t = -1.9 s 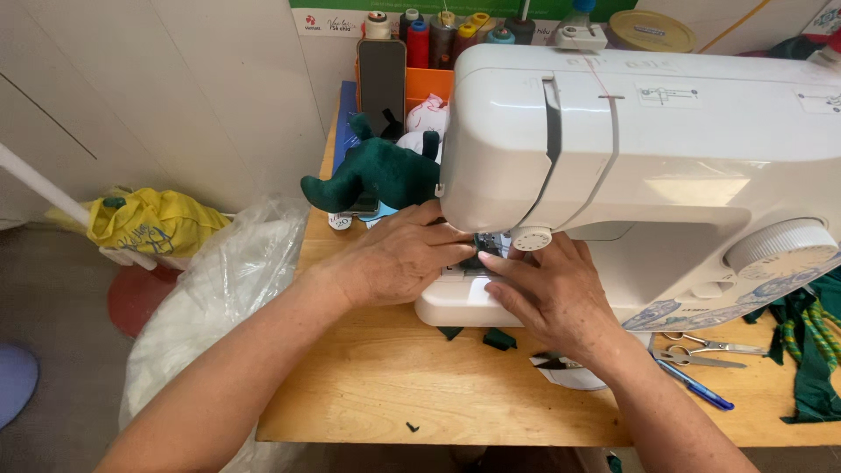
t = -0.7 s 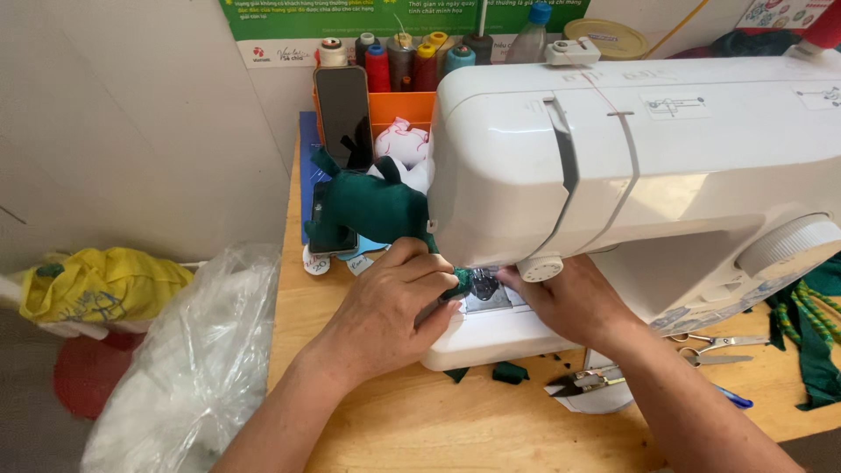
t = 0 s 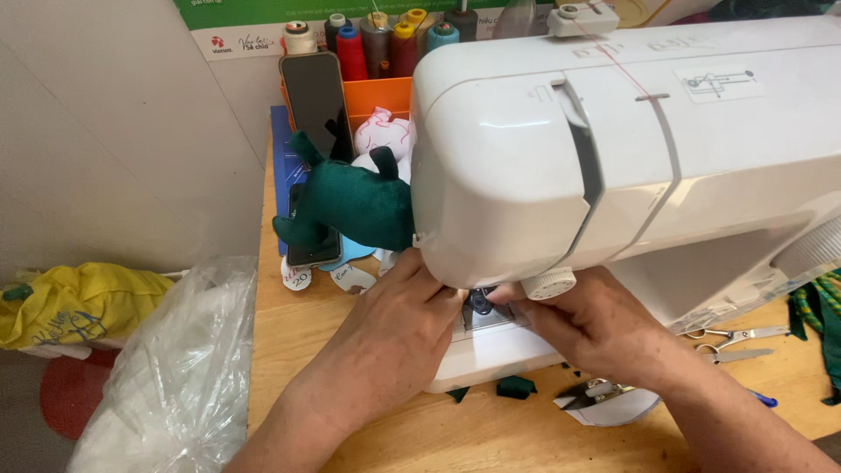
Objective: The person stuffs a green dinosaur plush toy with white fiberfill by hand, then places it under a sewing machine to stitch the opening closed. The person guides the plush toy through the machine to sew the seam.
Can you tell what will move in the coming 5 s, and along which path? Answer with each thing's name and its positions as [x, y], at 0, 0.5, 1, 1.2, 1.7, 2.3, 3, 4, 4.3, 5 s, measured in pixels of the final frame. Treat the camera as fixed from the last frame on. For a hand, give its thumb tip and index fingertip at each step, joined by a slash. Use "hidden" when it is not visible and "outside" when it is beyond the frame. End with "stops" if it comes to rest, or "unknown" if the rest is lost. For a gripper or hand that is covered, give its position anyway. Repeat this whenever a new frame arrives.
green dinosaur plush toy: [361, 205] [359, 209] [362, 207] [376, 240] [375, 252] [388, 236] [382, 262] [374, 309] [354, 301] [357, 298]
left hand: [453, 309]/[464, 307] [439, 316]/[474, 290] [449, 290]/[475, 277] [475, 322]/[488, 327] [507, 363]/[479, 329] [469, 323]/[475, 353] [480, 336]/[483, 359] [513, 344]/[511, 338] [486, 327]/[491, 344] [489, 335]/[497, 349]
right hand: [509, 308]/[561, 342] [547, 297]/[536, 296] [527, 320]/[511, 303] [524, 337]/[517, 314] [516, 332]/[503, 315] [510, 329]/[505, 319] [518, 326]/[501, 330] [553, 344]/[528, 343] [537, 341]/[540, 349] [522, 330]/[510, 328]

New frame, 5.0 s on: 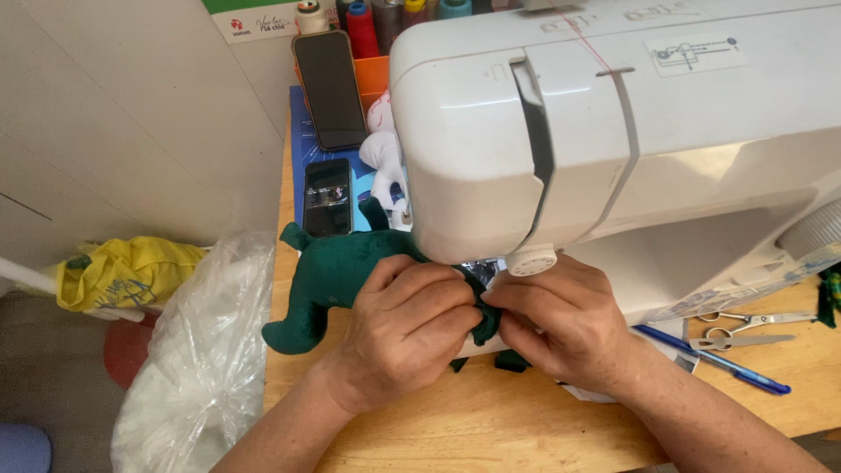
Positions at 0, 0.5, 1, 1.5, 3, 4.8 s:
green dinosaur plush toy: [344, 269] [342, 271] [344, 268] [343, 266] [345, 204] [341, 199]
left hand: [463, 306]/[473, 320] [473, 299]/[482, 316] [483, 317]/[469, 320] [483, 328]/[467, 323] [467, 317]/[462, 277] [455, 316]/[451, 284]
right hand: [505, 304]/[491, 302] [524, 297]/[501, 292] [528, 308]/[502, 313] [498, 326]/[509, 330] [492, 329]/[482, 277] unknown

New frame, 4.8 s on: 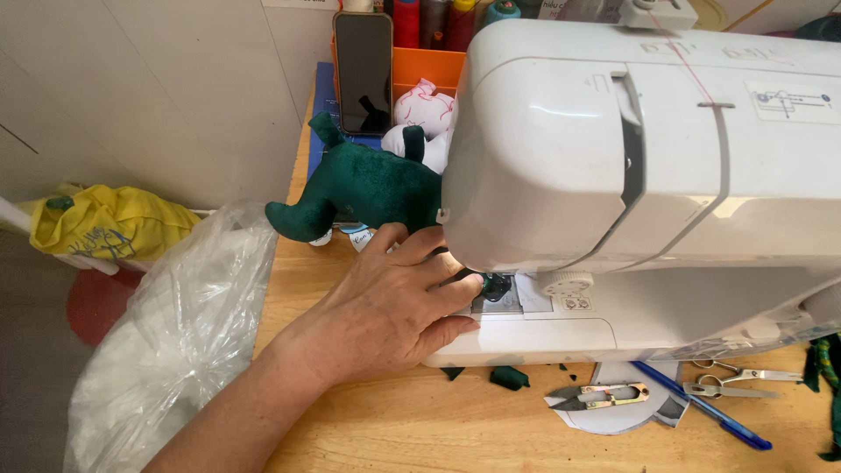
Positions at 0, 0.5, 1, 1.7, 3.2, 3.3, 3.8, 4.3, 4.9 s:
left hand: [475, 326]/[475, 292] [480, 326]/[478, 292] [480, 329]/[475, 297] [479, 325]/[475, 293] [468, 281]/[454, 302] [473, 282]/[468, 290] [470, 282]/[479, 283] stops

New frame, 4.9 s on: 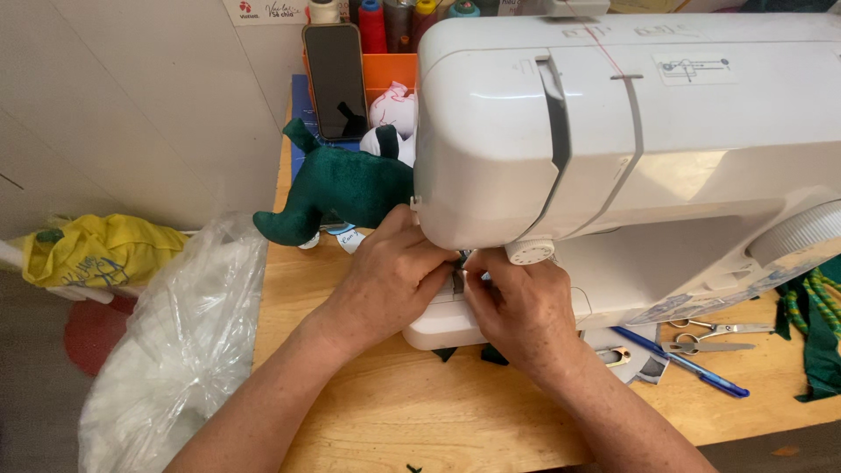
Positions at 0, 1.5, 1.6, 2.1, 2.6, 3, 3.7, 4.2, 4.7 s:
left hand: [452, 263]/[461, 262] [459, 275]/[458, 268] [458, 276]/[457, 273] [449, 270]/[456, 269] [448, 265]/[454, 263] [452, 269]/[459, 262] [457, 266]/[452, 269] [450, 275]/[449, 271] [441, 278]/[434, 287]
right hand: [474, 277]/[475, 278] [479, 282]/[469, 284] [479, 282]/[470, 286] [465, 260]/[470, 270] [461, 262]/[474, 270] [466, 262]/[481, 276] [467, 276]/[475, 268] [476, 277]/[485, 294] [468, 302]/[467, 292]

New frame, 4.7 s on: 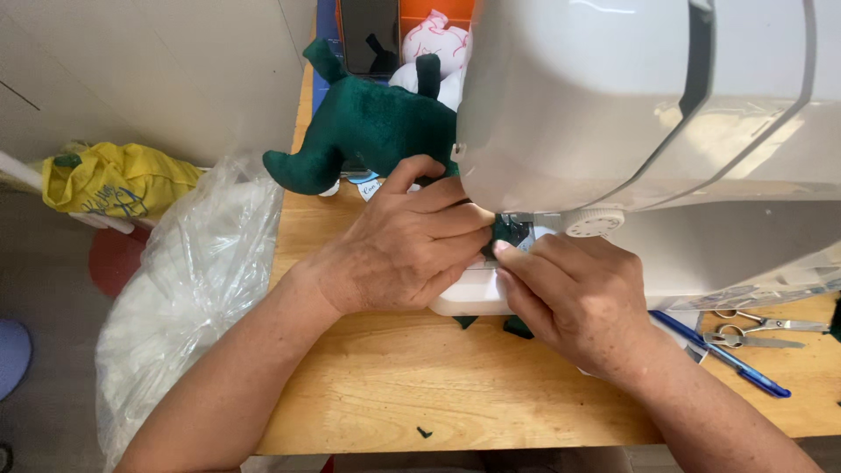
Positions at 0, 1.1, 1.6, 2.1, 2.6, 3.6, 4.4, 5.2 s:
green dinosaur plush toy: [381, 127] [384, 126] [382, 125] [381, 129] [381, 129] [375, 141] [370, 151] [374, 165]
left hand: [480, 241]/[469, 250] [478, 249]/[482, 249] [477, 248]/[480, 248] [478, 247]/[490, 238] [476, 246]/[491, 236] [489, 256]/[494, 224] [500, 263]/[492, 223] [514, 261]/[496, 246]
right hand: [504, 271]/[505, 259] [512, 281]/[505, 254] [510, 284]/[503, 253] [496, 303]/[505, 251] [486, 310]/[511, 253] [483, 319]/[514, 242] [474, 317]/[508, 241] [488, 310]/[515, 242]

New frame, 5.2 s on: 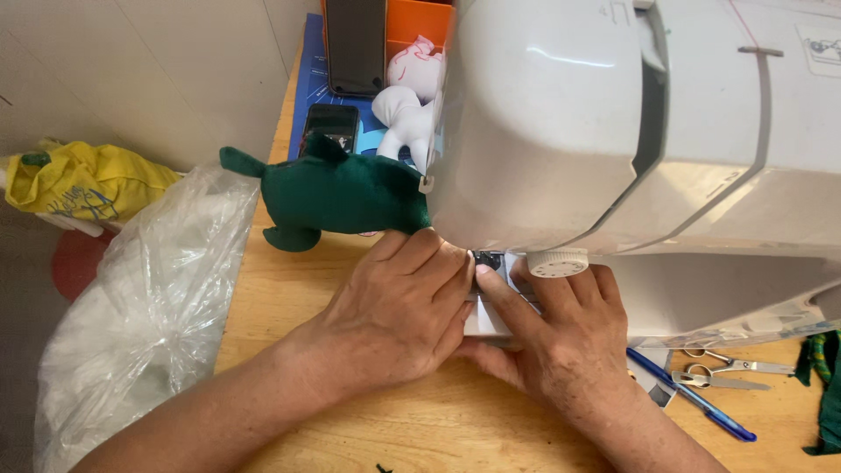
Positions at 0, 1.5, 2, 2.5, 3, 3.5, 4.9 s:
green dinosaur plush toy: [342, 193] [286, 218] [285, 229] [287, 283] [287, 294] [288, 297] [301, 312]
left hand: [480, 300]/[464, 283] [366, 260]/[457, 252] [393, 284]/[463, 260] [404, 303]/[450, 277] [411, 307]/[442, 281] [413, 308]/[439, 281] [431, 308]/[435, 281]
right hand: [454, 349]/[484, 279] [551, 292]/[557, 297] [581, 243]/[592, 258] [572, 262]/[604, 289] [566, 284]/[602, 318] stops

